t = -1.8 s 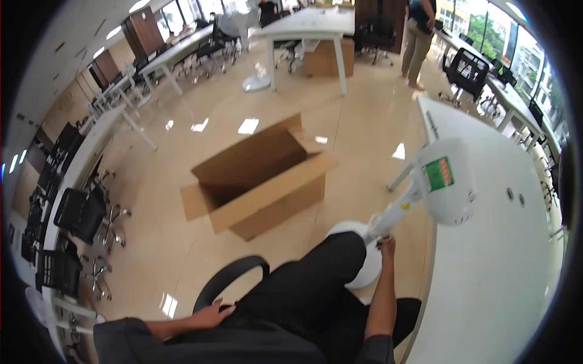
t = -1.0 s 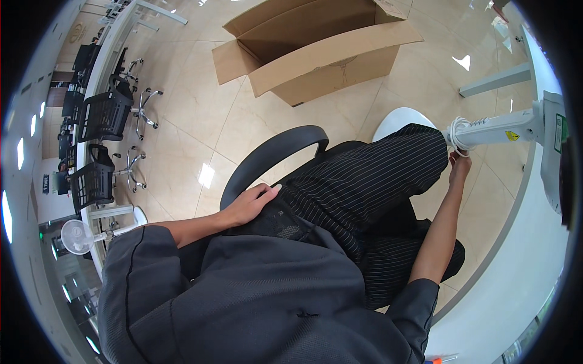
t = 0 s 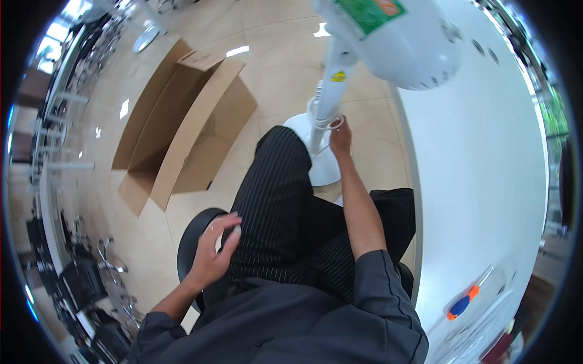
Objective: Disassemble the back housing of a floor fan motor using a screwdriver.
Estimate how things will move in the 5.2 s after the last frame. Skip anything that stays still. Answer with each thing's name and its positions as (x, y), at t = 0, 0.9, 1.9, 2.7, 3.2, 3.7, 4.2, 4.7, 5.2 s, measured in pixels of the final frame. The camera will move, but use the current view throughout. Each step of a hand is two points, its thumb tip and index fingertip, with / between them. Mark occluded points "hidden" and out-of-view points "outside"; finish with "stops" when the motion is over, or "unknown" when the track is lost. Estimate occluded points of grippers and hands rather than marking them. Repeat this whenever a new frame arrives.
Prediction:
white fan motor head with column and power cord: (351, 45) (334, 54) (344, 64) (349, 64) (360, 64) (361, 68) (358, 68) (367, 67) (360, 67)
left hand: (234, 232)/(235, 219) (337, 87)/(333, 66) (336, 98)/(334, 77) (344, 98)/(340, 75) stops
right hand: (333, 119)/(332, 117) (326, 120)/(324, 120) (327, 128)/(329, 122) (328, 126)/(329, 119) (329, 123)/(327, 125) (331, 125)/(329, 124) (330, 121)/(332, 129) (331, 125)/(330, 130) (328, 123)/(326, 132)

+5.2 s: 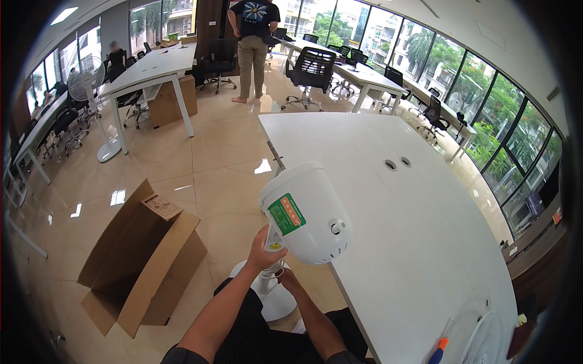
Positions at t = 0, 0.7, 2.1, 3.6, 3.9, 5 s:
right hand: (274, 268)/(274, 275) (276, 272)/(278, 265) stops

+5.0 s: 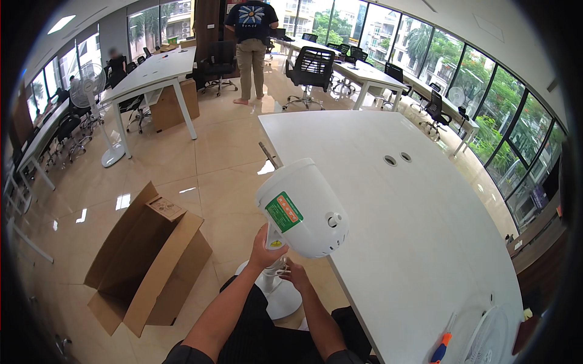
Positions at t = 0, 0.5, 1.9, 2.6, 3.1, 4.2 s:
white fan motor head with column and power cord: (293, 223) (295, 222) (293, 222) (295, 223) (262, 195) (300, 200)
small white locking knob: (283, 269) (286, 270) (285, 270) (286, 268) (310, 311) hidden
left hand: (288, 246)/(282, 229) (289, 247)/(283, 229) (289, 247)/(282, 229) (288, 248)/(281, 232) (274, 233)/(270, 222) (294, 238)/(289, 224)
right hand: (285, 264)/(281, 263) (285, 263)/(281, 262) (285, 264)/(282, 264) (286, 263)/(284, 260) (311, 310)/(312, 309) outside

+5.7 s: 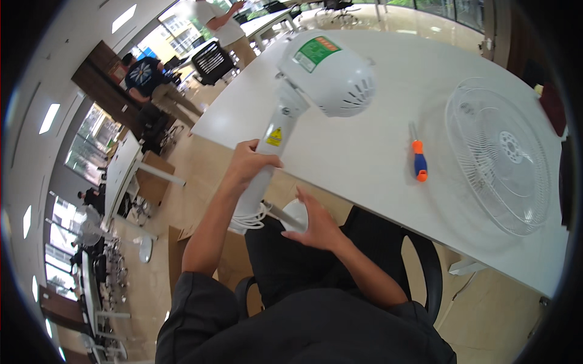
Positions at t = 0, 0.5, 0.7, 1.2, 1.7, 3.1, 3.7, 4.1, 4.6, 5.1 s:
white fan motor head with column and power cord: (288, 114) (236, 176) (220, 203) (255, 224) (280, 239) (289, 268) (282, 272) (284, 268) (277, 255) (269, 262)
left hand: (277, 164)/(273, 151) (245, 221)/(256, 205) (235, 239)/(236, 228) (262, 260)/(253, 252) (284, 276)/(272, 265) (295, 292)/(275, 279) (286, 302)/(268, 280) (280, 299)/(267, 287) (264, 299)/(254, 288) (248, 304)/(243, 296)
right hand: (287, 232)/(299, 192) (270, 267)/(261, 248) (269, 244)/(282, 243) (280, 288)/(282, 280) (286, 292)/(291, 282) (248, 270)/(249, 253) (244, 268)/(245, 257) (244, 258)/(243, 250) (280, 296)/(282, 281) (253, 306)/(247, 299)

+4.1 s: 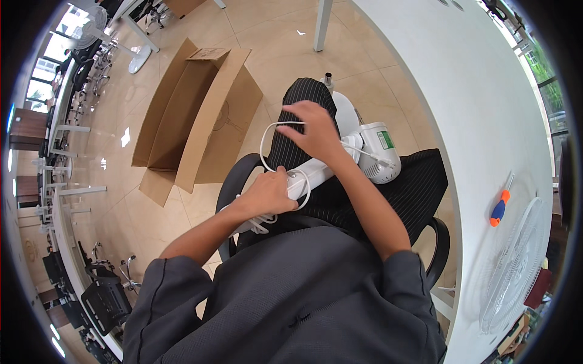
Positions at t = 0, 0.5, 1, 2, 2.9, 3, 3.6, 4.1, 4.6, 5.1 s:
white fan motor head with column and power cord: (319, 170) (333, 155) (321, 159) (306, 150) (307, 164) (304, 164) (298, 163) (338, 142) (300, 165) (306, 166)
left hand: (292, 204)/(281, 176) (284, 201)/(273, 173) (263, 198)/(255, 178) (265, 188)/(254, 177) (281, 205)/(257, 175) (280, 202)/(256, 174) (274, 197)/(272, 176) (278, 191)/(275, 171) (281, 188)/(280, 185) (281, 200)/(284, 188)
right hand: (286, 128)/(290, 117) (294, 199)/(303, 180) (253, 193)/(249, 177) (301, 264)/(290, 247) (333, 261)/(332, 248) (323, 254)/(314, 240) (304, 152)/(289, 137) (239, 176)/(241, 169) (293, 127)/(295, 134) (312, 126)/(313, 118)

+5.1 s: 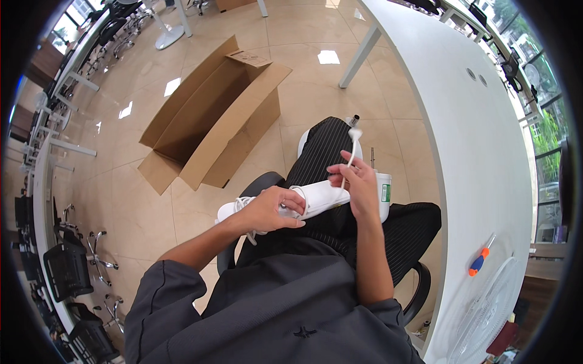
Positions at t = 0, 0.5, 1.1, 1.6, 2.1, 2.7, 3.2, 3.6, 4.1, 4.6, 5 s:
white fan motor head with column and power cord: (326, 196) (326, 197) (327, 194) (328, 193) (323, 192) (334, 189) (323, 191) (330, 189) (326, 190) (311, 197) (316, 196)
left hand: (297, 222)/(300, 211) (288, 199)/(310, 196) (305, 198)/(309, 184) (302, 202)/(304, 179) (294, 183)/(291, 183) (291, 181)/(293, 177) (298, 191)/(294, 164) (304, 221)/(302, 176) (295, 227)/(289, 187) (289, 229)/(286, 176) (285, 228)/(284, 185)
right hand: (341, 162)/(340, 154) (317, 220)/(319, 233) (297, 231)/(305, 239) (290, 213)/(301, 215) (279, 219)/(293, 224) (297, 195)/(316, 186) (370, 110)/(379, 120) (346, 75)/(359, 79) (301, 61)/(312, 58) (283, 123)/(288, 121) (289, 128)/(298, 126)

